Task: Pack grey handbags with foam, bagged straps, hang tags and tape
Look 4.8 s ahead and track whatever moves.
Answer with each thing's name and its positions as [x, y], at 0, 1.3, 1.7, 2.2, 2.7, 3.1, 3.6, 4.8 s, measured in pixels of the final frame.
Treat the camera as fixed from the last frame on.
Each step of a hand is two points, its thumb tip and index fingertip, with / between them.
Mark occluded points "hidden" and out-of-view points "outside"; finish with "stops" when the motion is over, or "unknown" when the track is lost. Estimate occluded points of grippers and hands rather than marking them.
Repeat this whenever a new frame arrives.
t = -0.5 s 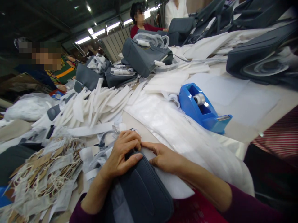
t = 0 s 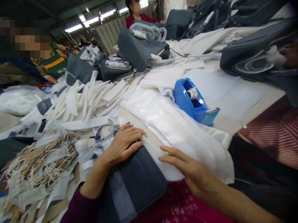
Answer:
grey handbag with wrapped straps: [127, 175] [121, 182] [119, 183] [78, 222] outside [88, 212] [69, 222] [94, 183]
white foam insert: [161, 158] [150, 154] hidden hidden hidden hidden hidden hidden
right hand: [183, 172]/[159, 159] [149, 153]/[145, 155] [142, 160]/[143, 142] unknown

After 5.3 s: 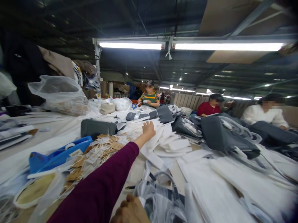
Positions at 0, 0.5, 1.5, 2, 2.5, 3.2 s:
grey handbag with wrapped straps: [151, 208] [151, 209] outside outside outside outside
white foam insert: hidden [151, 121] outside outside outside outside
left hand: [153, 131]/[151, 124] [148, 127]/[149, 125] outside outside/[126, 216] outside outside
right hand: [107, 217]/outside [104, 221]/outside outside outside outside outside

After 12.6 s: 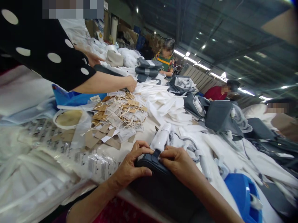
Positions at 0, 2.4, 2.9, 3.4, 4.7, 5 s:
grey handbag with wrapped straps: [165, 170] [134, 148] [135, 160] [150, 174] [151, 172] [153, 168]
right hand: [163, 160]/[161, 168] [213, 214]/[209, 206] [213, 213]/[217, 175] [212, 194]/[220, 168] [195, 184]/[188, 175] [194, 185]/[188, 175]

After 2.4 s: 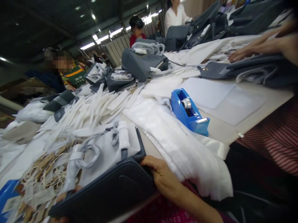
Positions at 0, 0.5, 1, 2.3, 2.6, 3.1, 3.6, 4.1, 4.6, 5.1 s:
grey handbag with wrapped straps: [105, 177] [96, 190] [90, 200] [108, 195] [113, 191] [108, 198] [110, 193] [114, 191] [119, 182] [119, 183]
right hand: [152, 170]/[139, 173] [123, 191]/[127, 143] [115, 176]/[126, 133] [129, 164]/[131, 156] [130, 165]/[130, 158] [108, 169]/[100, 173] [93, 174]/[86, 168] [92, 171]/[85, 166] [97, 167]/[93, 168] [101, 171]/[95, 177]

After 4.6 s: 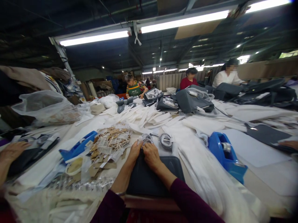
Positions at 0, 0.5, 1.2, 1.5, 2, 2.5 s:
right hand: [146, 150]/[142, 149] [146, 154]/[141, 156] [166, 155]/[162, 155] [173, 146]/[176, 140] unknown

